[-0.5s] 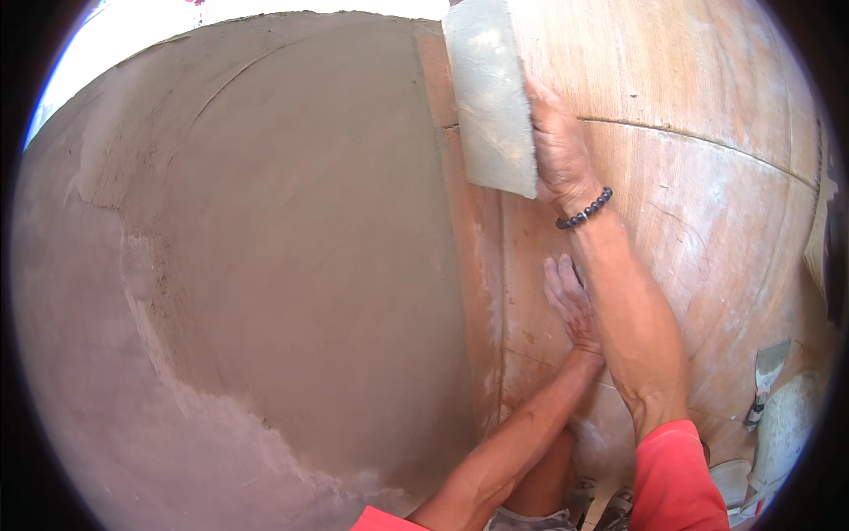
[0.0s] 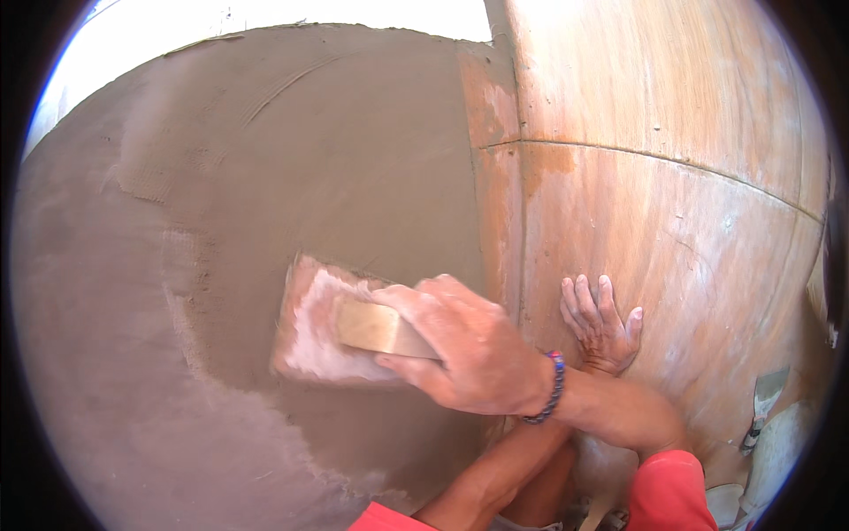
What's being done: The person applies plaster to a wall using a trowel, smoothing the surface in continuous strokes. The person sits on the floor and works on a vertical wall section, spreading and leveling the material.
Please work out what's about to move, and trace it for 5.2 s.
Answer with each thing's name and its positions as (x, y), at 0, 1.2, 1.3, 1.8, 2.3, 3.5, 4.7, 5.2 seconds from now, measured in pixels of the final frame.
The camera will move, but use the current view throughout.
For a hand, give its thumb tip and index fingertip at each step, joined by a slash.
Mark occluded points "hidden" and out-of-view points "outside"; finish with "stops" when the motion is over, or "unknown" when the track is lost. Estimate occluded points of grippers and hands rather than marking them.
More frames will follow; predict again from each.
wooden plastering trowel: (352, 325) (304, 433) (311, 204) (311, 392) (382, 335) (548, 237) (557, 110) (520, 186)
right hand: (395, 334)/(396, 265) (357, 419)/(324, 384) (355, 230)/(354, 151) (373, 411)/(346, 369) (434, 362)/(434, 313) (542, 221)/(540, 202) (557, 96)/(564, 80) (535, 180)/(547, 162)

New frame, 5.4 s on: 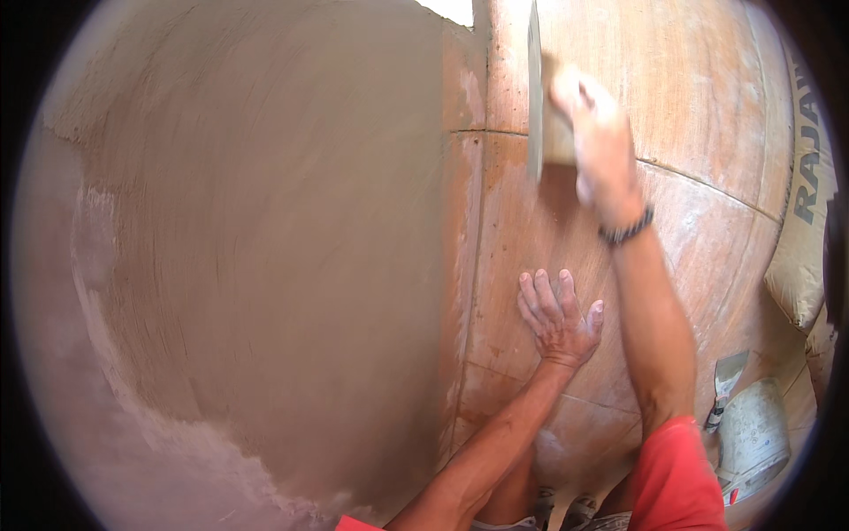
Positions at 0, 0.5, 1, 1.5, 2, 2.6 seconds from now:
wooden plastering trowel: (547, 101) (475, 141) (538, 68) (494, 96) (539, 23) (522, 173)
right hand: (556, 83)/(554, 77) (484, 135)/(493, 131) (546, 47)/(537, 43) (506, 92)/(509, 89) outside (526, 158)/(532, 140)

